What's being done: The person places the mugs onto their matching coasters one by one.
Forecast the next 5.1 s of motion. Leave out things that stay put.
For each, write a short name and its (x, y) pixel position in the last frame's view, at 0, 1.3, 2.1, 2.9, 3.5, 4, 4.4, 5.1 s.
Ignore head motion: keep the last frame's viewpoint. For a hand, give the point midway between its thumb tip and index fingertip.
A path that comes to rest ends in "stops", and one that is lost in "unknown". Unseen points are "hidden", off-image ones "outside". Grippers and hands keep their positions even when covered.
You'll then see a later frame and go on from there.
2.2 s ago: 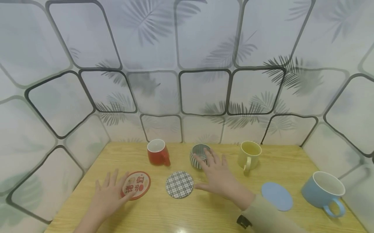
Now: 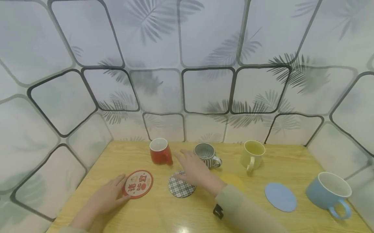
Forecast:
red mug: (160, 151) (160, 151) (161, 150) (161, 153) (161, 155) (161, 154) (157, 155) (149, 162)
right hand: (174, 163) (168, 160) (167, 158) (164, 165) (161, 166) (157, 167) (153, 171) (145, 179)

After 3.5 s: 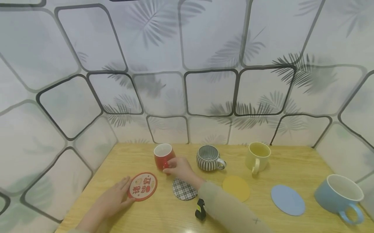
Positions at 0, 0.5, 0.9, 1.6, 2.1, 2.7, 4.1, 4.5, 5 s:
red mug: (164, 157) (164, 157) (159, 158) (152, 165) (147, 171) (141, 176) (139, 180) stops
right hand: (164, 169) (161, 170) (157, 173) (149, 181) (144, 188) (137, 193) (129, 199) stops

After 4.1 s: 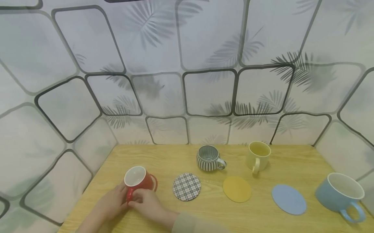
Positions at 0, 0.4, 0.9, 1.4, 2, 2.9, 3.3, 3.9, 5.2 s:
left hand: (135, 191) (135, 191) (134, 191) (134, 192) (126, 190) (123, 180) (128, 177) (137, 174) (158, 180)
right hand: (129, 201) (128, 201) (128, 203) (130, 203) (140, 193) (157, 169) (164, 164) (175, 160) (196, 152)

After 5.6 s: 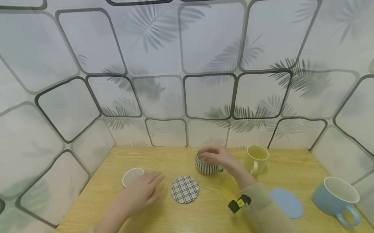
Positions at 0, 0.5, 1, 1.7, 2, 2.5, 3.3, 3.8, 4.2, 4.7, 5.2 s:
left hand: (162, 184) (168, 188) (170, 189) (172, 190) (173, 189) (174, 188) stops
right hand: (201, 153) (209, 152) (217, 152) (224, 157) (225, 160) (223, 162) (219, 165) (219, 166) stops

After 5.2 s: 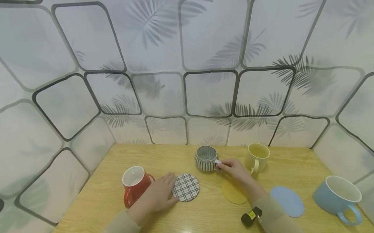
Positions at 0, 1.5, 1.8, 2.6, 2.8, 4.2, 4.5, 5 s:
black and white striped mug: (207, 159) (205, 161) (204, 162) (197, 169) (196, 170) (187, 180) stops
right hand: (216, 166) (212, 170) (211, 172) (203, 179) (201, 180) (185, 198) (181, 200) (180, 200)

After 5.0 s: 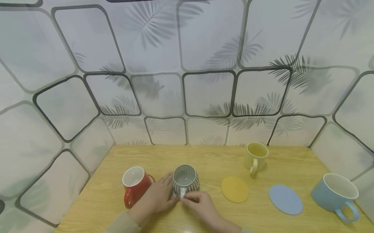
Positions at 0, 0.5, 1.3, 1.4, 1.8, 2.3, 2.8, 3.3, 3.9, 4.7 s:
left hand: (178, 186) (178, 186) (175, 188) (175, 188) (174, 190) (171, 189) (169, 181) (176, 180) (188, 184) (201, 192)
right hand: (180, 199) (182, 199) (183, 199) (183, 200) (186, 199) (189, 195) (192, 187) (200, 178) (211, 173) (225, 169)

